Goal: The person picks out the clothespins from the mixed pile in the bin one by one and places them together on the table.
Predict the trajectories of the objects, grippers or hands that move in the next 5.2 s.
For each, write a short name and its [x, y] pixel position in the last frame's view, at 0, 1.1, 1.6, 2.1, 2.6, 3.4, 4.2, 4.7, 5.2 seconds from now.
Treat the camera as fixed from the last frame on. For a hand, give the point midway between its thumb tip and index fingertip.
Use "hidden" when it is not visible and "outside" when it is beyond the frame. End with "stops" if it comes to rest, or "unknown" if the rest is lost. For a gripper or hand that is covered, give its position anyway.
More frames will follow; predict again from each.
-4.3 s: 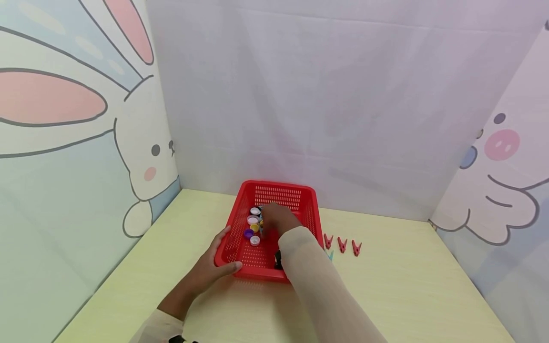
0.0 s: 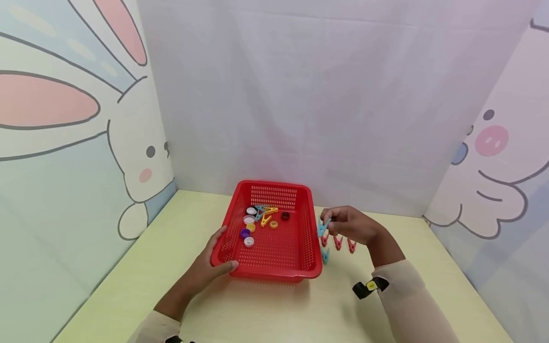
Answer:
light blue clothespin: [323, 228] [339, 248] [339, 253] [337, 257] stops
right hand: [328, 231] [347, 251] [347, 255] [344, 258] [342, 259] [340, 257] stops

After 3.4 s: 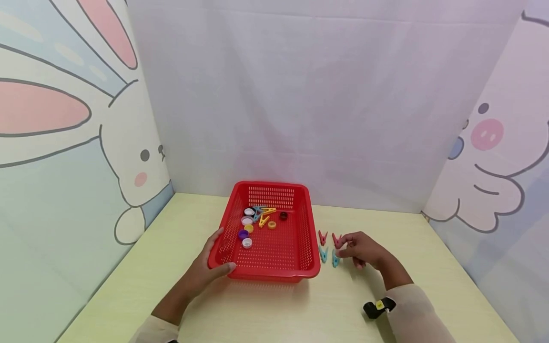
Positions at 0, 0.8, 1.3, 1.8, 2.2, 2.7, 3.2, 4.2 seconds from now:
right hand: [339, 256] [335, 263] [335, 262] [337, 259] [337, 253] [331, 241] [316, 215] [274, 168]

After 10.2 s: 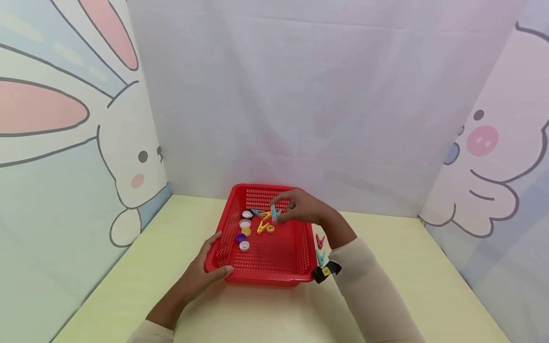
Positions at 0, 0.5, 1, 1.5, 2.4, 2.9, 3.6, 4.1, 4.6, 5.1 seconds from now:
light blue clothespin: [274, 213] [294, 217] [319, 225] [342, 236] [351, 257] [349, 263] stops
right hand: [271, 217] [291, 220] [319, 227] [342, 240] [349, 262] [348, 268] stops

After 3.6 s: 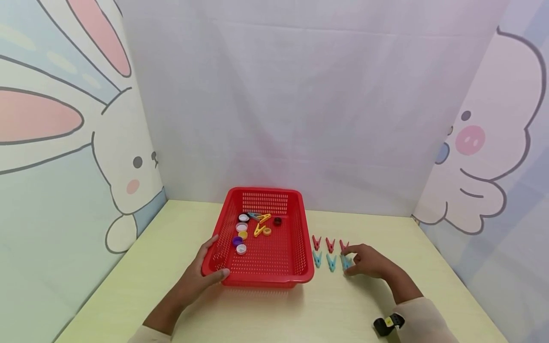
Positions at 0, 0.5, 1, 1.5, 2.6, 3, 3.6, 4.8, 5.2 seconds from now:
right hand: [345, 270] [344, 270] [343, 270] [343, 270] [339, 252] [332, 242] [309, 210] [278, 171] [268, 180]

